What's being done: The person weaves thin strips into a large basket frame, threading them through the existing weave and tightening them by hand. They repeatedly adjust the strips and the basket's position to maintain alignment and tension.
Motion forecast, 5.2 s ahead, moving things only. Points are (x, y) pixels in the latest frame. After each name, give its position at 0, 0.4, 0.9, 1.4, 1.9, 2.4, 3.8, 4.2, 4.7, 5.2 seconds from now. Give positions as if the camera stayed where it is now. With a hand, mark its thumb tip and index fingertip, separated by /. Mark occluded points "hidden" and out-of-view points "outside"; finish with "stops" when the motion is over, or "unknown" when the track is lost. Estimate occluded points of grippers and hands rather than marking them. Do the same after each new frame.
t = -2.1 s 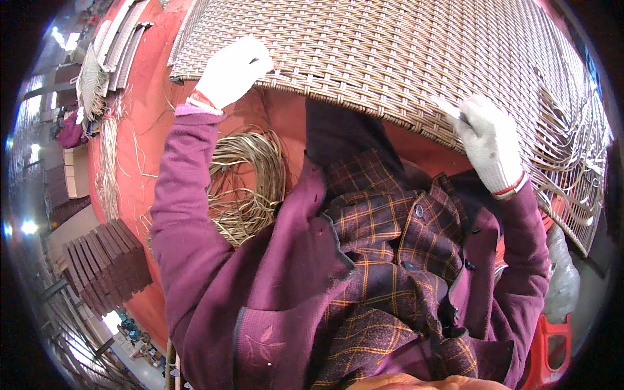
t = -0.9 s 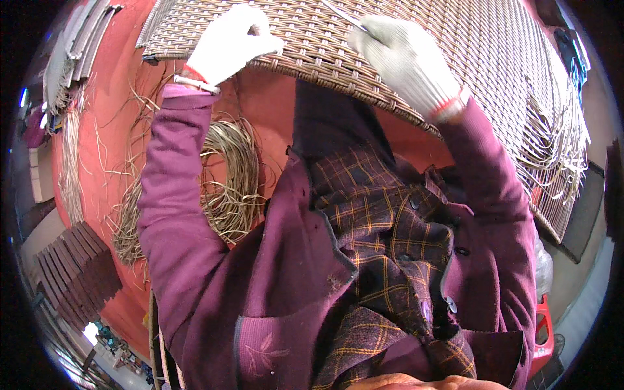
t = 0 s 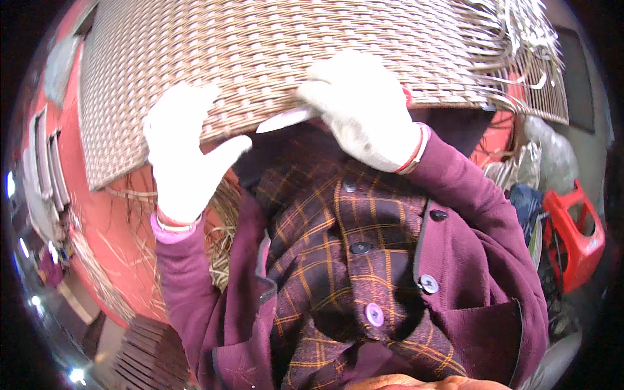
woven wicker panel: (263, 49) (290, 39) (286, 30) (336, 1) outside outside outside outside outside outside
metal weaving tool with red cord: (297, 116) (442, 103) (416, 96) (480, 142) (489, 122) (485, 122) hidden hidden (484, 132) (514, 113)
left hand: (239, 141)/(214, 89) (250, 132)/(264, 78) (308, 124)/(328, 66) (366, 128)/(405, 85) (396, 122)/(425, 79) (401, 111)/(428, 75) (300, 92)/(317, 55) (280, 81)/(303, 38) (183, 57)/(183, 40) (169, 72)/(169, 42)
right hand: (316, 110)/(312, 98) (443, 96)/(435, 69) (428, 98)/(423, 87) (463, 123)/(458, 116) (460, 122)/(457, 111) (453, 124)/(450, 115) (526, 108)/(528, 101) (535, 112)/(527, 112) (490, 114)/(486, 109) (518, 117)/(509, 118)

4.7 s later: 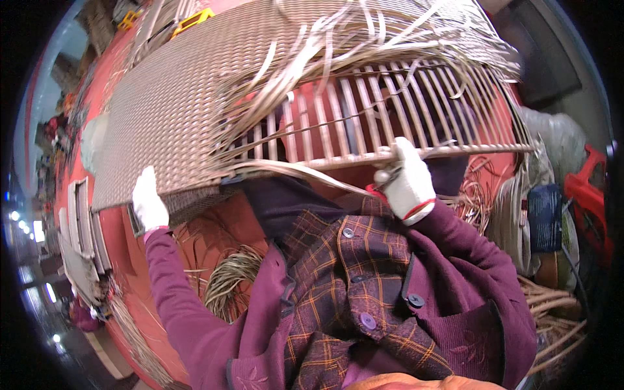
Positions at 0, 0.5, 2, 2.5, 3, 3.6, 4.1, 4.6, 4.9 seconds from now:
woven wicker panel: (224, 83) (227, 67) (239, 57) (322, 25) (348, 30) (362, 26) (380, 24) (361, 22) (269, 60)
metal weaving tool with red cord: (387, 176) (360, 143) hidden hidden hidden hidden hidden hidden hidden
bunch of loose wicker strips: (297, 63) (297, 63) (329, 105) (407, 145) (435, 125) stops
left hand: (146, 183)/(147, 170) (144, 190)/(142, 171) (233, 107)/(232, 93) (390, 89)/(393, 79) (388, 102)/(402, 89) (377, 105)/(394, 91) (379, 101)/(395, 86) (479, 127)/(478, 119) (482, 128)/(475, 124)
right hand: (386, 153)/(380, 151) (362, 145)/(365, 152) (389, 98)/(409, 95) (468, 102)/(469, 101) (480, 85)/(478, 87) (483, 68)/(481, 74) (495, 67)/(489, 74) (487, 85)/(484, 76) (494, 94)/(484, 90)

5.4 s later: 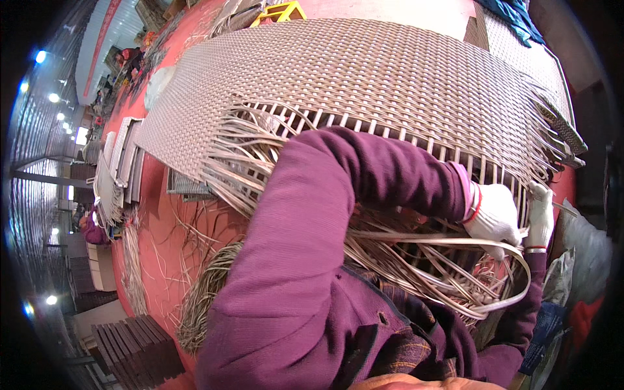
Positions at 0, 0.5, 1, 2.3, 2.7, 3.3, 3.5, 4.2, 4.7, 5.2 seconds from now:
woven wicker panel: (327, 83) (355, 93) (348, 118) (278, 140) (292, 158) (248, 141) stops
left hand: (497, 262)/(504, 246) (498, 262)/(506, 245) (390, 264)/(394, 244) (327, 266)/(311, 220) (325, 266)/(305, 220) (338, 252)/(344, 235) (343, 237)/(343, 231) (285, 205)/(297, 194) (308, 216)/(311, 201) (293, 216)/(295, 207)
right hand: (550, 193)/(536, 185) (550, 186)/(536, 174) (470, 224)/(464, 202) (348, 259)/(348, 280) (363, 260)/(363, 282) (342, 317)/(339, 309) (409, 291)/(367, 289) (315, 245)/(325, 260) (336, 254)/(349, 269) (338, 268)/(334, 262)

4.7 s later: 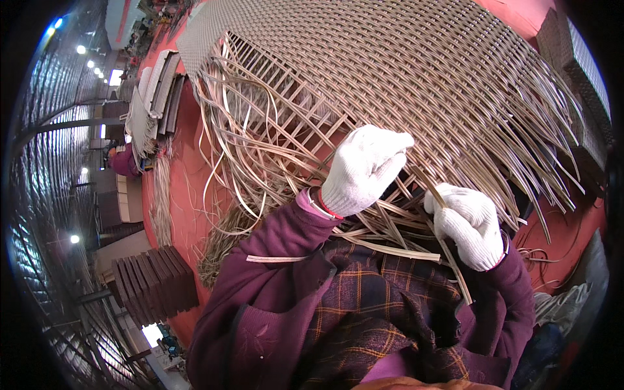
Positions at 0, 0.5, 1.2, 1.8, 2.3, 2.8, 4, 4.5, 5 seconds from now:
left hand: (398, 157)/(408, 140) (381, 153)/(385, 142) (409, 190)/(419, 178) (413, 190)/(408, 183) (374, 156)/(385, 165) (377, 142)/(389, 149) (392, 150)/(394, 146) (410, 200)/(418, 186) (393, 185)/(395, 180)
right hand: (439, 211)/(443, 231) (431, 227)/(428, 219) (429, 199)/(427, 181) (453, 176)/(446, 148) (395, 193)/(399, 194) (407, 217)/(417, 225) (431, 215)/(412, 208) (419, 224)/(403, 210) (409, 191)/(402, 175)

